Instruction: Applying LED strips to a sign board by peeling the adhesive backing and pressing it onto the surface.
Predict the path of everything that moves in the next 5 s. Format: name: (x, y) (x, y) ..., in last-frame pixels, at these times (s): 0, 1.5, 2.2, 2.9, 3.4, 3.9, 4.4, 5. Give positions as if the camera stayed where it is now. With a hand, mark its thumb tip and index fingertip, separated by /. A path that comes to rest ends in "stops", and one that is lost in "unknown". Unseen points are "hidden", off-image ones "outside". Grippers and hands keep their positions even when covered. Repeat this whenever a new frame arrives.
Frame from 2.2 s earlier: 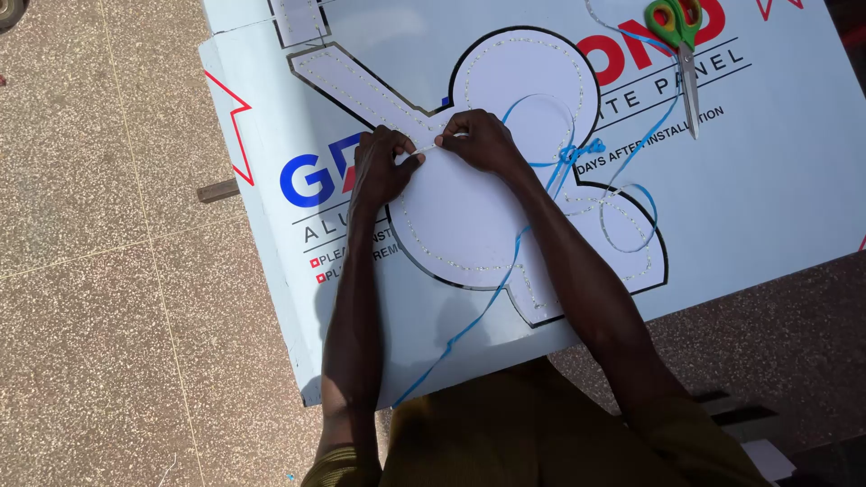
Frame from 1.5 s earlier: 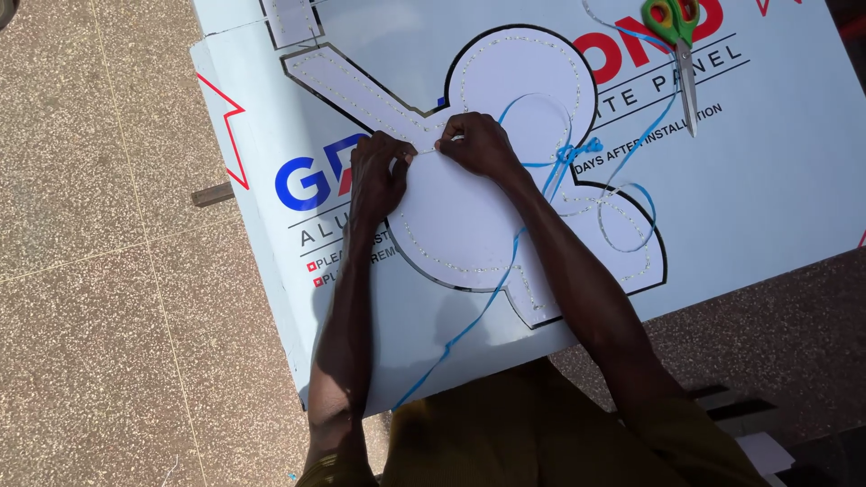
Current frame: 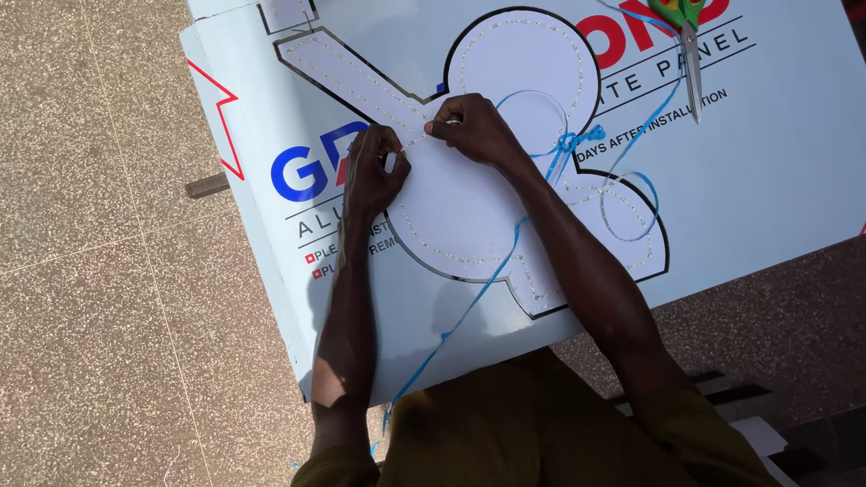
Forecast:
white LED strip: (417, 139) (449, 151) (511, 132) (494, 139) (495, 137) (494, 129) (501, 124) (506, 121)
tangled blue adhesive backing ribbon: (568, 142) (568, 142) (582, 141) (639, 125) stops
left hand: (402, 152)/(397, 145) (471, 187)/(444, 154) (471, 178)/(435, 147) (473, 175)/(436, 150) (478, 168)/(453, 145) (490, 165)/(460, 140) (506, 167)/(479, 137) (514, 166)/(491, 136)
right hand: (434, 129)/(435, 133) (456, 147)/(461, 149) (609, 104)/(606, 111) (535, 140)/(527, 124) (528, 131)/(521, 135) (527, 110)/(518, 112) (519, 113)/(515, 112) (516, 108)/(517, 106)

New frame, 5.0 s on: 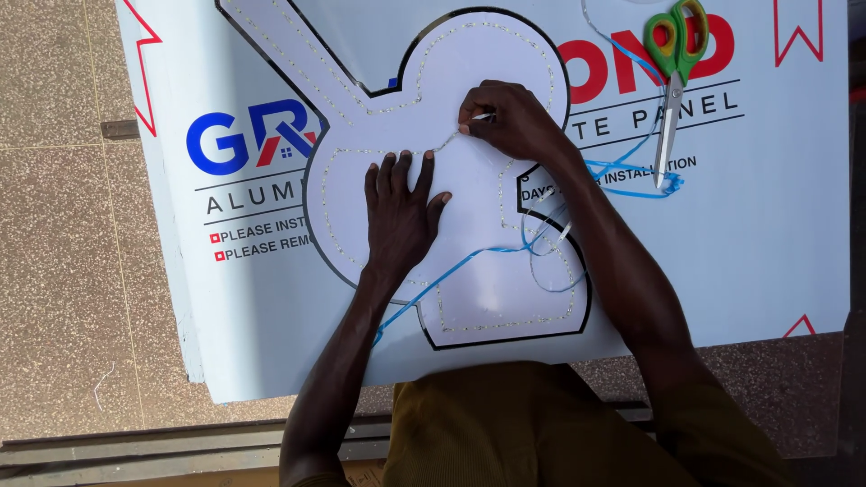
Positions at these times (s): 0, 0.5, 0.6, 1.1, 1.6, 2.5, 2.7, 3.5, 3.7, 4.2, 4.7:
white LED strip: (448, 141) (452, 138) (459, 136) (476, 128) (467, 114) (474, 106) (478, 104) (477, 95) (474, 94) (465, 85) (462, 88)
tangled blue adhesive backing ribbon: (593, 173) (593, 173) (593, 173) (593, 173) (554, 160) (543, 151) (542, 147) (536, 143) stops
left hand: (446, 192)/(428, 153) (446, 190)/(428, 149) (449, 191)/(435, 152) (461, 189)/(444, 147) (472, 183)/(446, 137) (449, 122)/(441, 126) (450, 128)/(443, 123) (454, 129)/(446, 118) (457, 120)/(443, 121) (444, 133)/(463, 110) (444, 121)/(458, 114)
right hand: (463, 128)/(463, 127) (472, 123)/(475, 122) (480, 123)/(479, 120) (498, 113)/(502, 110) (483, 93)/(484, 88) (491, 85)/(490, 77) (502, 73)/(500, 70) (497, 67)/(494, 65) (490, 66)/(491, 64) (472, 58)/(468, 60) (465, 59)/(465, 52)

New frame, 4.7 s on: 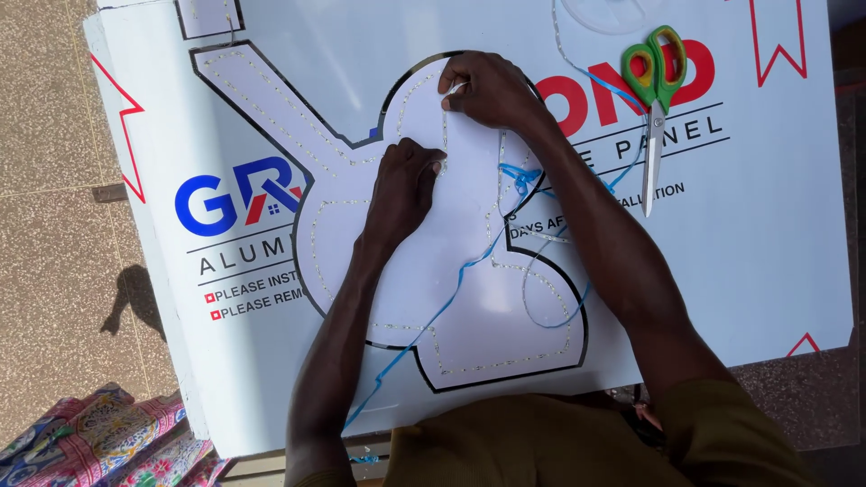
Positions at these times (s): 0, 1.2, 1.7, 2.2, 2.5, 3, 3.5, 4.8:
white LED strip: (445, 133) (451, 112) (470, 109) (465, 128) (468, 129) (468, 128) (472, 129) (499, 147)
tangled blue adhesive backing ribbon: (522, 177) (522, 177) (522, 177) (500, 204) (463, 204) (469, 208) (469, 208) (550, 207)
left hand: (429, 166)/(443, 157) (451, 125)/(445, 108) (450, 120)/(453, 107) (441, 127)/(456, 123) (447, 122)/(454, 123) (453, 113)/(450, 118) (456, 122)/(449, 115) (428, 221)/(426, 202)
right hand: (447, 103)/(445, 97) (452, 93)/(450, 96) (483, 105)/(480, 101) (491, 136)/(480, 133) (493, 135)/(486, 136) (493, 135)/(483, 135) (503, 158)/(479, 130) (544, 166)/(537, 157)

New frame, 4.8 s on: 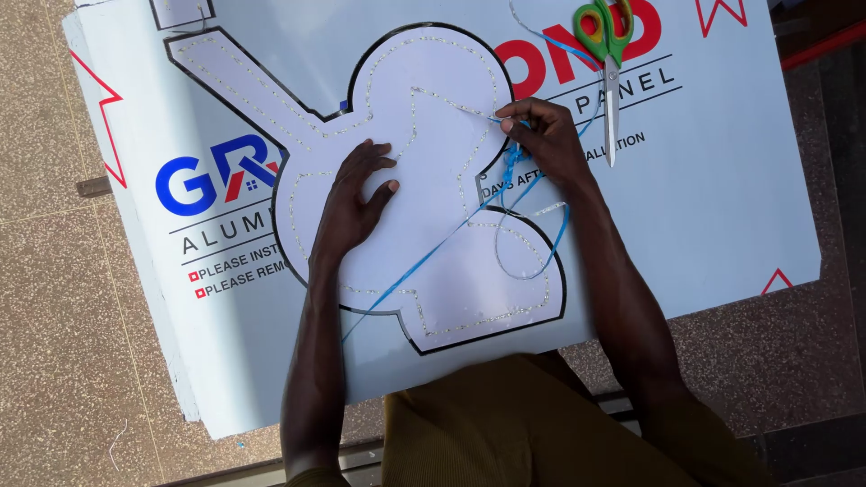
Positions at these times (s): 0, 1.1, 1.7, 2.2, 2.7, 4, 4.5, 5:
white LED strip: (460, 107) (459, 114) (439, 101) (435, 110) (452, 132) (446, 135) (458, 130) (473, 110)
tangled blue adhesive backing ribbon: (511, 157) (497, 194) (471, 172) (453, 167) (470, 156) (479, 157) stops
left hand: (397, 180)/(394, 163) (383, 194)/(381, 180) (391, 189)/(385, 174) (387, 162)/(391, 159) (390, 158)/(397, 157) (414, 148)/(409, 146) (430, 148)/(431, 144) (457, 113)/(463, 114)
right hand: (504, 120)/(497, 114) (514, 140)/(507, 131) (474, 93)/(464, 93) (468, 61)/(468, 71) (530, 87)/(528, 82) (484, 118)/(480, 116) (500, 112)/(488, 107) (493, 116)/(480, 98)

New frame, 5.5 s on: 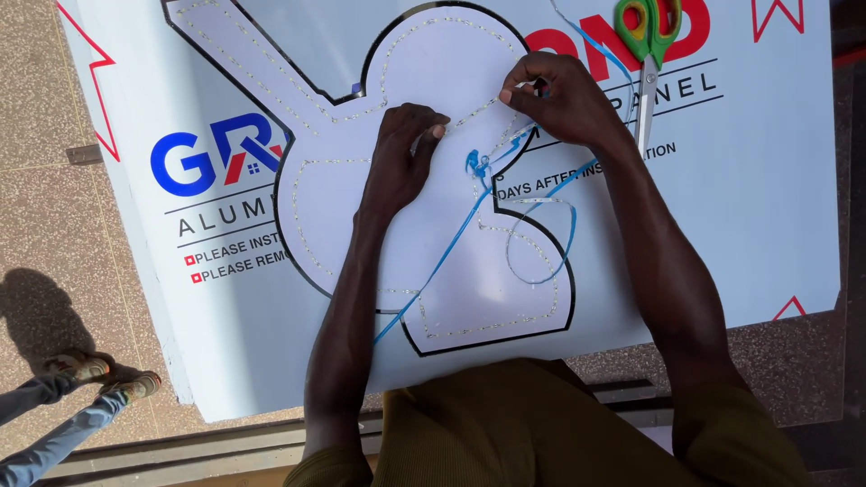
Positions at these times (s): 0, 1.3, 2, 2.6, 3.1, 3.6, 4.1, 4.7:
white LED strip: (474, 112) (453, 106) (434, 98) (433, 95) (435, 87) (445, 64) (446, 68) (448, 72)
left hand: (437, 127)/(448, 122) (426, 138)/(439, 132) (409, 159)/(436, 137) (408, 137)/(434, 126) (421, 105)/(429, 97) (441, 72)/(441, 68) (444, 89)/(443, 35) (429, 69)/(441, 65)
right hand: (501, 93)/(503, 95) (463, 76)/(478, 66) (424, 61)/(441, 56) (430, 65)/(443, 63) (429, 65)/(432, 51) (457, 50)/(445, 57) (457, 43)/(451, 44) (466, 69)/(463, 72)

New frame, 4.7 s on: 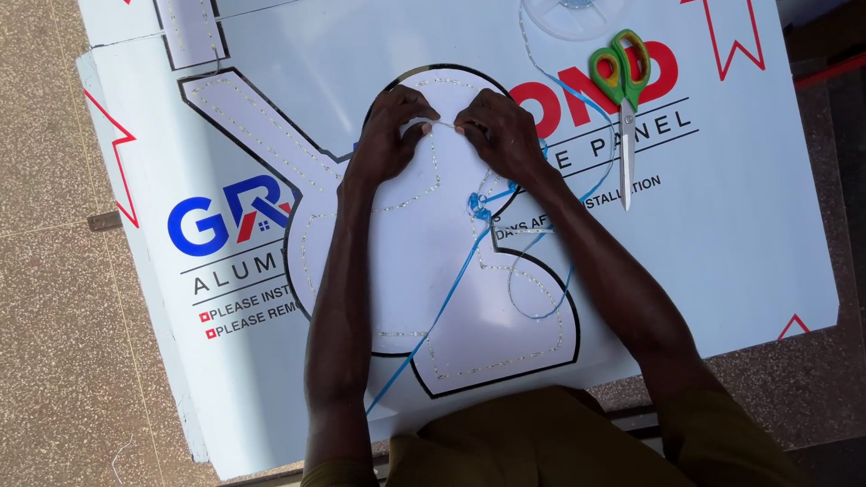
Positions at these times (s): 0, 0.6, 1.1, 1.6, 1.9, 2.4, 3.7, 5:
white LED strip: (444, 124) (448, 133) (470, 143) (467, 143) (470, 144) (470, 145) (481, 174) (485, 166)
tangled blue adhesive backing ribbon: (479, 206) (479, 206) (479, 206) (479, 206) (479, 206) (479, 206) (502, 254) (523, 243)
left hand: (427, 124)/(437, 118) (425, 130)/(437, 128) (457, 161)/(466, 133) (455, 158)/(450, 119) (452, 159)/(445, 119) (437, 156)/(440, 119) (474, 185)/(468, 166) (482, 185)/(478, 178)
right hand: (461, 121)/(458, 124) (480, 150)/(459, 133) (489, 156)/(479, 150) (489, 160)/(479, 152) (493, 156)/(483, 149) (493, 155)/(482, 152) (488, 199)/(486, 191) (561, 212)/(546, 202)

